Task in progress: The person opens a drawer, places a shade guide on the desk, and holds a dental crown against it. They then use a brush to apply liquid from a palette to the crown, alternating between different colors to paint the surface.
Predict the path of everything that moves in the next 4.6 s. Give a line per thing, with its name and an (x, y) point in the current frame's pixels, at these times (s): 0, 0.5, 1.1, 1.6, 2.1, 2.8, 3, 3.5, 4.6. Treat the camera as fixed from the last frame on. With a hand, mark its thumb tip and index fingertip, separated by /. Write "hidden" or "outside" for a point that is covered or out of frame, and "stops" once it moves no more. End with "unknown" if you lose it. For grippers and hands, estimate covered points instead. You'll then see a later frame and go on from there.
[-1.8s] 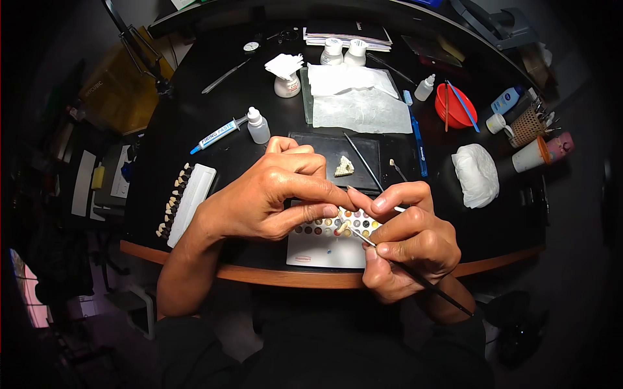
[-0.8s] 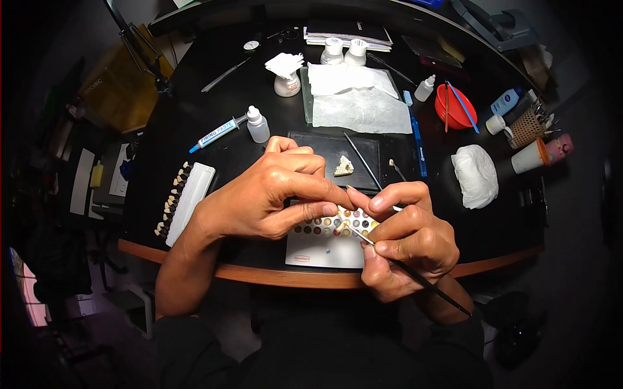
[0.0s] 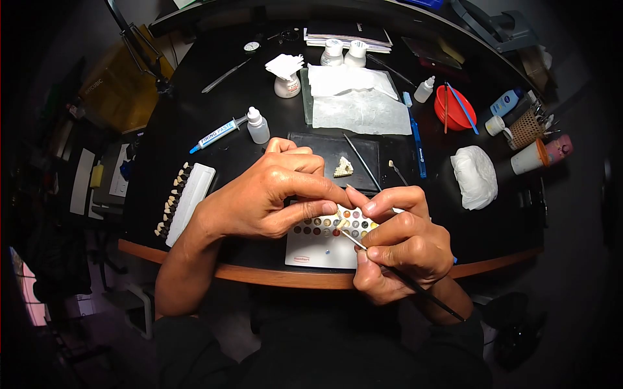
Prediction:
thin black-handled brush: (402, 276) (410, 273) (400, 276) (415, 240) (362, 225) (362, 225) (362, 225) (363, 220) (339, 255)
ivory dental crown: (343, 223) (348, 216) (344, 217) (327, 190) (286, 202) (291, 206) (291, 205) (295, 205) (291, 192)
metal locking tweezers: (337, 214) (341, 206) (339, 208) (321, 184) (281, 195) (287, 199) (287, 199) (291, 200) (286, 189)
left hand: (330, 215)/(342, 207) (335, 208)/(355, 198) (329, 209)/(353, 198) (314, 184)/(328, 174) (271, 194)/(280, 175) (277, 201)/(285, 177) (276, 198)/(284, 179) (277, 195)/(287, 179) (268, 184)/(277, 172)
right hand: (357, 251)/(373, 254) (368, 249)/(382, 247) (357, 247)/(372, 250) (387, 225)/(401, 226) (323, 224)/(315, 217) (323, 224)/(314, 219) (324, 224)/(315, 220) (320, 219)/(314, 213) (310, 233)/(308, 224)

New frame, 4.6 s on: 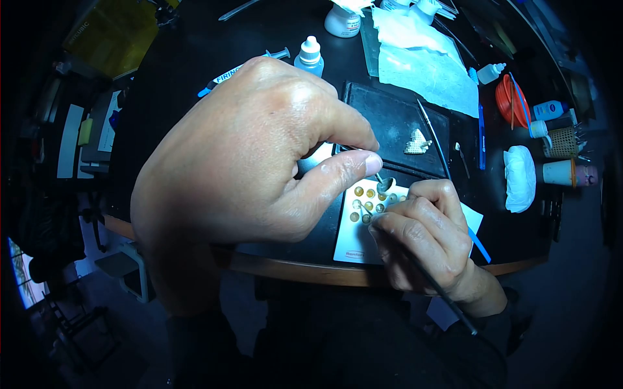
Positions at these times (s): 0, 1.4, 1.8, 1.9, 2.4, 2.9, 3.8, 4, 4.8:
thin black-handled brush: (420, 267) (432, 236) (503, 251) (514, 261) (562, 257) (544, 245) (514, 278) stops
ivory dental crown: (386, 185) (384, 186) (401, 183) (415, 182) (453, 151) (466, 159) (471, 198) stops
metal locking tweezers: (379, 177) (376, 177) (393, 173) (409, 172) (446, 138) (462, 146) (469, 184) stops
left hand: (351, 165)/(361, 145) (354, 165)/(363, 146) (384, 166)/(402, 153) (400, 171)/(423, 157) (432, 138)/(468, 129) (444, 152)/(475, 151) (448, 181)/(483, 177) (447, 179)/(478, 172) (453, 182)/(476, 175)
right hand: (379, 229)/(384, 222) (378, 221)/(381, 218) (463, 225)/(478, 219) (482, 232)/(499, 229) (550, 223)/(561, 218) (521, 216)/(537, 219) (489, 236)/(509, 253) stops

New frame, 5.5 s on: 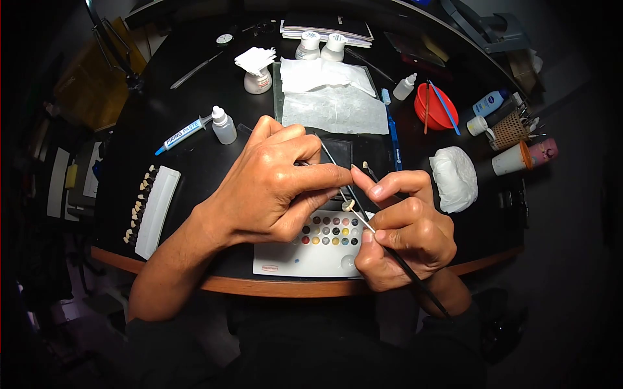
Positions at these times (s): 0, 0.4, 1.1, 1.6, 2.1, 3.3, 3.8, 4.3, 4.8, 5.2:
left hand: (315, 196)/(348, 180) (320, 192)/(345, 179) (337, 190)/(357, 179) (335, 192)/(352, 180) (332, 194)/(355, 182) (329, 194)/(347, 182) (325, 196)/(348, 182) (322, 199)/(350, 183) stops

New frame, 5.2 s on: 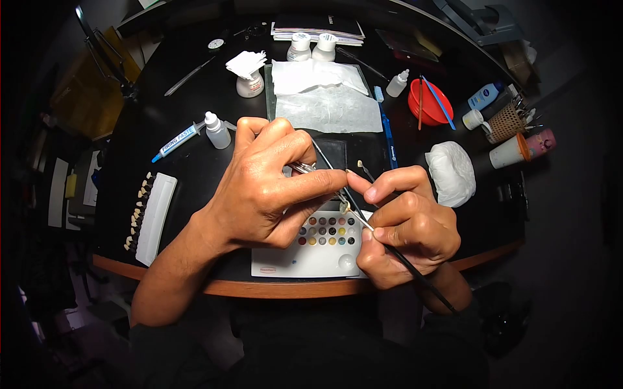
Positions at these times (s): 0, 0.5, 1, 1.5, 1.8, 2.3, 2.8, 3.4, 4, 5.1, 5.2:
left hand: (311, 201)/(340, 182) (324, 200)/(345, 191) (323, 200)/(345, 191) (316, 201)/(327, 191) (316, 200)/(327, 190) (317, 200)/(326, 191) (310, 201)/(335, 187) (308, 200)/(334, 185) (316, 195)/(339, 183) (312, 197)/(331, 185) (319, 197)/(339, 182)

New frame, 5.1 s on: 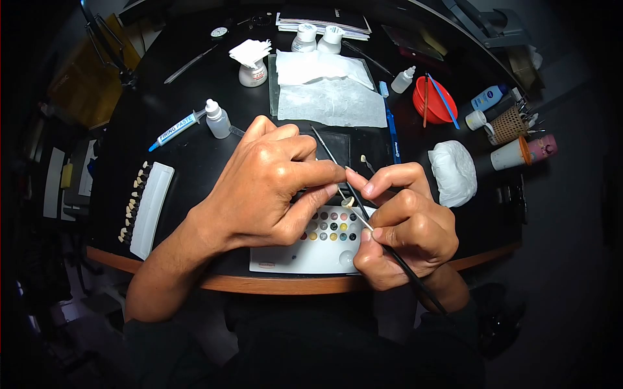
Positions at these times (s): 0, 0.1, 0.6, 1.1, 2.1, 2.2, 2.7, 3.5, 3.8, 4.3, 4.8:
thin black-handled brush: (401, 263) (405, 263) (403, 269) (441, 243) hidden hidden hidden hidden hidden (412, 187) (435, 233)
ivory dental crown: (349, 202) (351, 200) (358, 203) (338, 184) (307, 144) (309, 144) (315, 148) (301, 149) (222, 171) (156, 227) (175, 271)
metal locking tweezers: (341, 193) (344, 191) (350, 190) (331, 173) (297, 135) (299, 138) (303, 143) (291, 142) (207, 165) (150, 227) (165, 268)
single tooth shade tab: (368, 163) (368, 163) (368, 163) (368, 163) (368, 163) (368, 163) (368, 163) (368, 163) (368, 163) (368, 163) (393, 170)
black articulated desk lamp: (100, 37) (100, 37) (100, 37) (100, 37) hidden hidden (70, 44) hidden hidden (73, 36) hidden
left hand: (316, 191)/(336, 179) (323, 192)/(344, 177) (335, 194)/(357, 178) (315, 170)/(337, 156) (286, 142)/(303, 125) (286, 142)/(304, 124) (287, 145)/(302, 129) (280, 147)/(299, 131) (187, 170)/(211, 142) (142, 231)/(150, 225) (160, 272)/(164, 256)
right hand: (361, 232)/(381, 238) (367, 233)/(385, 241) (367, 236)/(387, 245) (405, 209)/(423, 215) unknown

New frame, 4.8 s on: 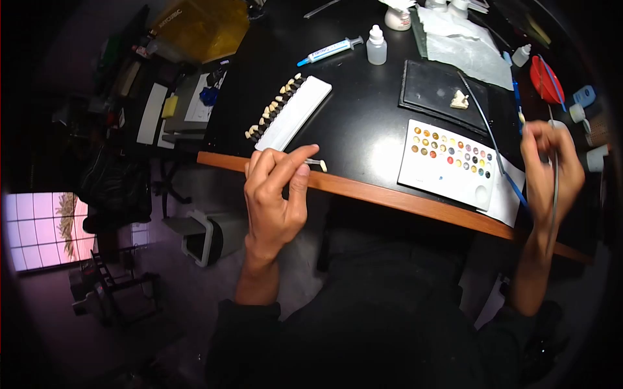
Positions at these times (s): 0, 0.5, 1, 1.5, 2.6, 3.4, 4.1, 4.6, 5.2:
thin black-handled brush: (555, 180) (399, 246) (401, 231) (400, 232) (330, 221) (321, 226) (322, 225) (426, 243) (570, 162)
ivory dental crown: (323, 166) (334, 229) (345, 228) (346, 231) (306, 238) (295, 246) (297, 246) (295, 240) (478, 107)
metal locking tweezers: (312, 161) (327, 226) (339, 225) (340, 227) (300, 237) (290, 246) (292, 246) (289, 231) (475, 96)
single tooth shade tab: (523, 123) (352, 245) (353, 238) (352, 239) (317, 241) (303, 249) (304, 248) (400, 261) (525, 137)
left hand: (305, 165)/(314, 150) (323, 229)/(329, 217) (333, 225)/(340, 218) (333, 228)/(342, 220) (298, 240)/(303, 231) (288, 249)/(291, 240) (289, 250)/(294, 240) (291, 231)/(298, 211) (470, 95)/(474, 90)
right hand: (530, 130)/(537, 142) (357, 246)/(372, 245) (359, 238)/(371, 235) (360, 239)/(370, 235) (320, 239)/(328, 232) (305, 247)/(311, 237) (306, 246)/(312, 238) (411, 265)/(433, 268) (545, 102)/(538, 110)

